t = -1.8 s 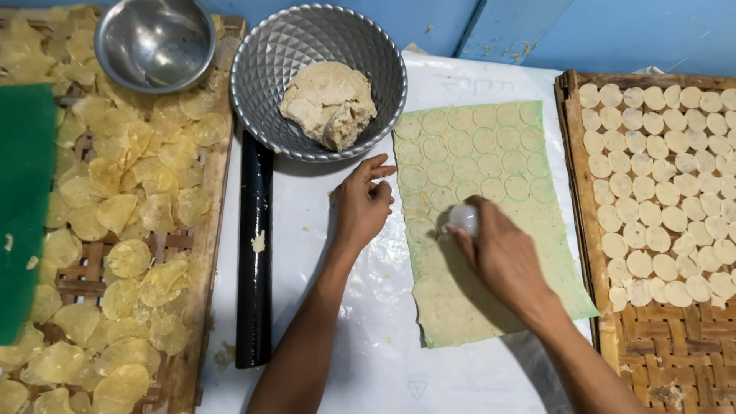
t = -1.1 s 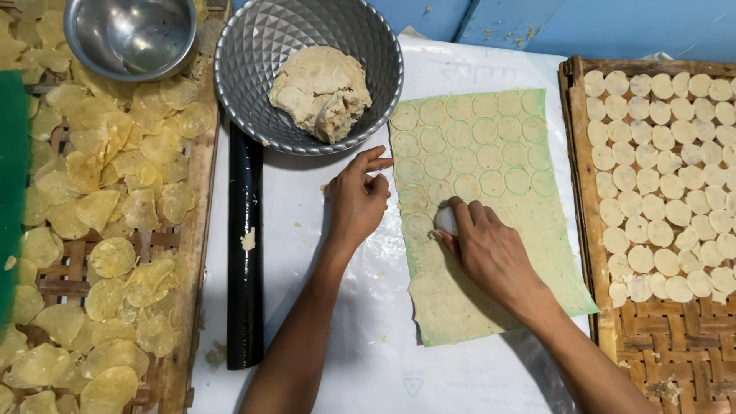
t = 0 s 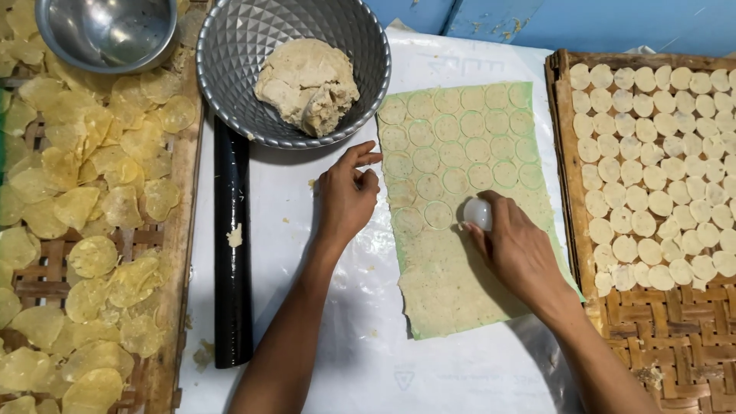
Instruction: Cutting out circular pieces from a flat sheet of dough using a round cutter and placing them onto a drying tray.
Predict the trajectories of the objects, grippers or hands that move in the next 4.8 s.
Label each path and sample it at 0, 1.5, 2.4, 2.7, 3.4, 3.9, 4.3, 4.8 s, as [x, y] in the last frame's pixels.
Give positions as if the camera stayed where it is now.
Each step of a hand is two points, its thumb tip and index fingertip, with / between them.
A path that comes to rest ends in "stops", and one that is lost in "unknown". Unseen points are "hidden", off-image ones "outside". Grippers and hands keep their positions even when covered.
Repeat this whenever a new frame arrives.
small white round cutter: [477, 214] [478, 202] [486, 204] [484, 201] [514, 203] [510, 199] [528, 199] [540, 199]
right hand: [471, 223]/[485, 198] [469, 211]/[480, 195] [478, 208]/[491, 195] [475, 207]/[491, 196] [508, 213]/[518, 193] [503, 204]/[517, 195] [519, 208]/[532, 194] [533, 211]/[547, 191]

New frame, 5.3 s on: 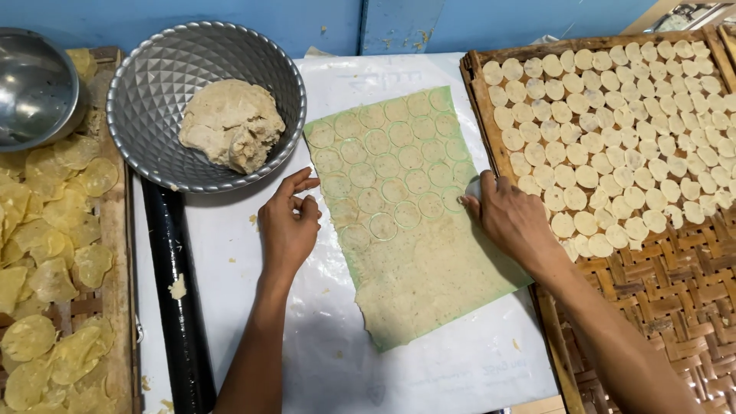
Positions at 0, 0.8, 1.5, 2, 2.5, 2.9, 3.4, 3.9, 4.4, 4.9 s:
small white round cutter: [476, 191] [436, 379] [406, 285] [367, 206] [363, 209] [376, 198] [389, 200] [387, 199] [422, 188] [411, 188]
right hand: [465, 196]/[485, 193] [434, 399]/[428, 351] [397, 300]/[396, 269] [363, 219]/[369, 191] [358, 220]/[369, 196] [371, 209]/[380, 186] [389, 215]/[391, 188] [378, 207]/[393, 190] [422, 200]/[428, 176] [402, 196]/[422, 181]

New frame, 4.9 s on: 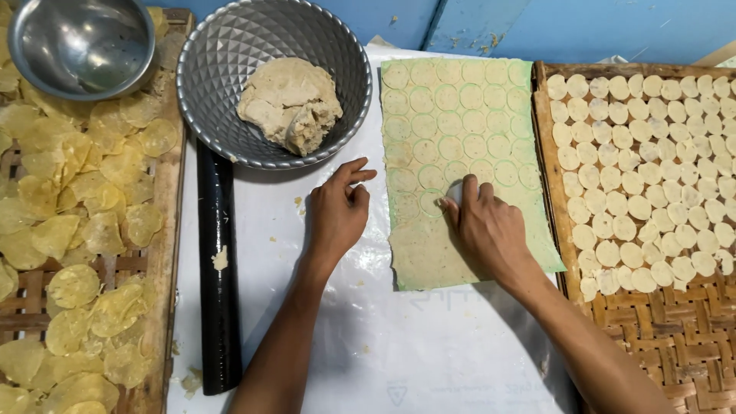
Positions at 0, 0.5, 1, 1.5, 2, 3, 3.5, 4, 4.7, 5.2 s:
small white round cutter: [457, 193] [455, 197] [489, 198] [478, 191] [478, 192] [502, 192] [524, 203] [539, 281] [555, 230] [529, 200]
dough sheet on green mat: [465, 173] [465, 173] [465, 173] [465, 173] [465, 173] [465, 173] [465, 173] [458, 177] [450, 178] [452, 176]
left hand: [358, 191]/[369, 163] [357, 191]/[368, 164] [357, 191]/[367, 163] [356, 190]/[366, 163] [356, 191]/[366, 165] [355, 192]/[365, 166] [361, 199]/[367, 175] [389, 92]/[376, 77] [362, 76]/[362, 84] [363, 79]/[367, 87]
right hand: [447, 200]/[468, 188] [447, 205]/[463, 188] [487, 212]/[498, 188] [471, 200]/[486, 190] [470, 198]/[486, 187] [493, 198]/[510, 191] [511, 206]/[528, 196] [528, 286]/[546, 272] [542, 239]/[557, 220] [526, 209]/[542, 195]

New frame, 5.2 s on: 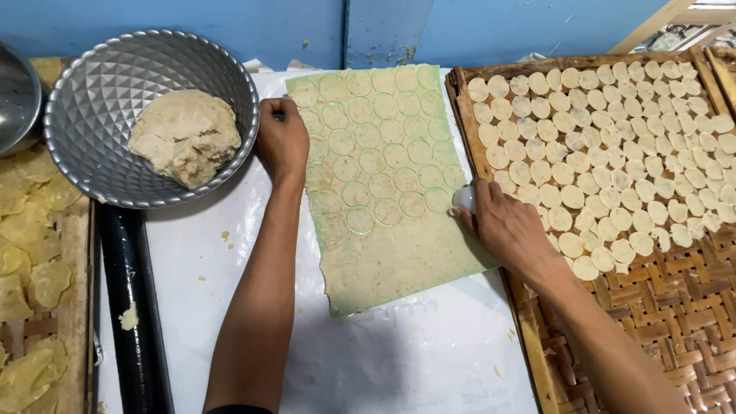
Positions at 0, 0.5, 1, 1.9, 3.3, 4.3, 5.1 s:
small white round cutter: [465, 200] [464, 197] [463, 199] [435, 232] [355, 283] [375, 274] [408, 332]
dough sheet on green mat: [386, 186] [388, 186] [389, 187] [380, 187] [387, 203] [389, 203] [383, 189]
left hand: [284, 102]/[290, 109] [288, 104]/[294, 111] [289, 107]/[295, 112] [275, 115]/[295, 139] [293, 166]/[291, 156] [297, 169]/[290, 158] [294, 166]/[288, 144]
right hand: [461, 210]/[477, 194] [458, 203]/[478, 193] [455, 204]/[475, 191] [430, 240]/[444, 221] [350, 294]/[355, 266] [365, 288]/[377, 260] [398, 344]/[414, 327]

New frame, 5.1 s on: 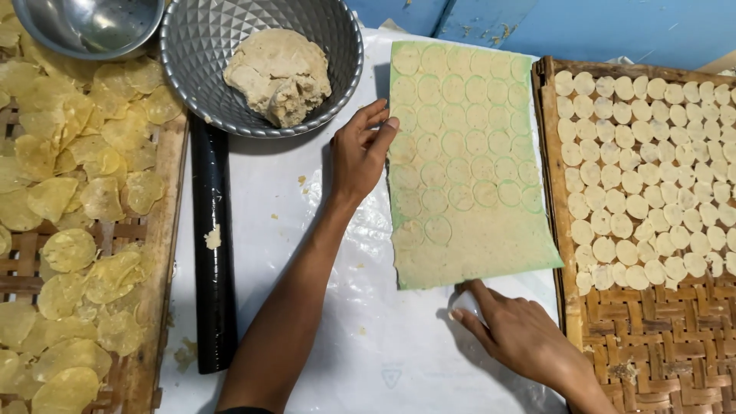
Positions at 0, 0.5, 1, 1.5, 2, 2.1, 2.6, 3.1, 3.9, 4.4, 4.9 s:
small white round cutter: [465, 306] [467, 225] [457, 216] [456, 216] [476, 232] [476, 235] [502, 226] [488, 216] [507, 234] [528, 235] [500, 225]
dough sheet on green mat: [467, 164] [466, 161] [464, 159] [463, 161] [469, 166] [469, 167] [469, 168] [468, 166] [462, 175] [444, 178] [435, 178]
left hand: [394, 123]/[385, 101] [394, 120]/[380, 101] [394, 123]/[380, 104] [390, 126]/[378, 105] [380, 125]/[385, 119] [375, 120]/[383, 124] [381, 113]/[379, 119] [380, 119]/[376, 118] [379, 114]/[383, 110] [357, 110]/[367, 118] [352, 104]/[363, 107]
right hand: [455, 315]/[469, 302] [463, 239]/[473, 209] [448, 222]/[469, 205] [448, 222]/[462, 203] [471, 238]/[484, 221] [470, 240]/[483, 224] [495, 239]/[507, 211] [479, 222]/[497, 211] [496, 245]/[509, 227] [519, 249]/[533, 221] [495, 235]/[500, 209]

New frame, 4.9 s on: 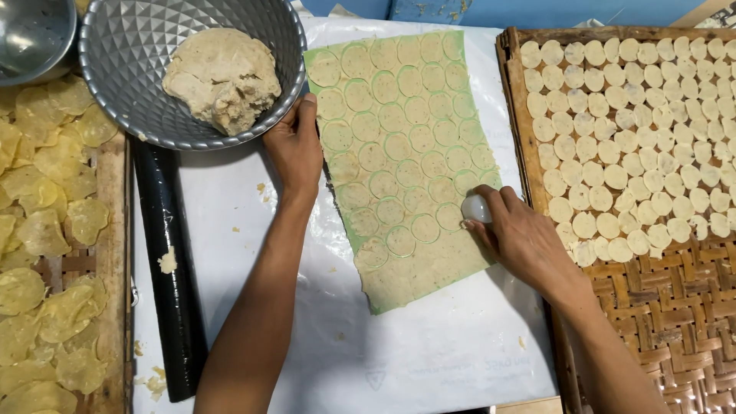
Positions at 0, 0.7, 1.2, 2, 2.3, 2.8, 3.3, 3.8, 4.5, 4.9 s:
small white round cutter: [476, 208] [473, 208] [510, 207] [510, 215] [465, 305] [436, 261] [385, 240] [388, 239] [420, 237] [419, 240]
dough sheet on green mat: [405, 166] [405, 167] [409, 167] [407, 164] [418, 171] [430, 135] [427, 132] [430, 131] [432, 136] [434, 136]
left hand: [307, 94]/[320, 97] [307, 93]/[321, 96] [309, 93]/[321, 95] [308, 93]/[319, 92] [306, 92]/[311, 79] [343, 106]/[352, 98] [350, 108]/[345, 98] [355, 109]/[346, 95] stops
right hand: [471, 220]/[476, 191] [464, 214]/[475, 200] [505, 222]/[516, 197] [500, 228]/[519, 208] [457, 317]/[467, 301] [426, 273]/[439, 242] [380, 249]/[394, 223] [381, 252]/[394, 222] [413, 251]/[426, 219] [409, 251]/[422, 222]

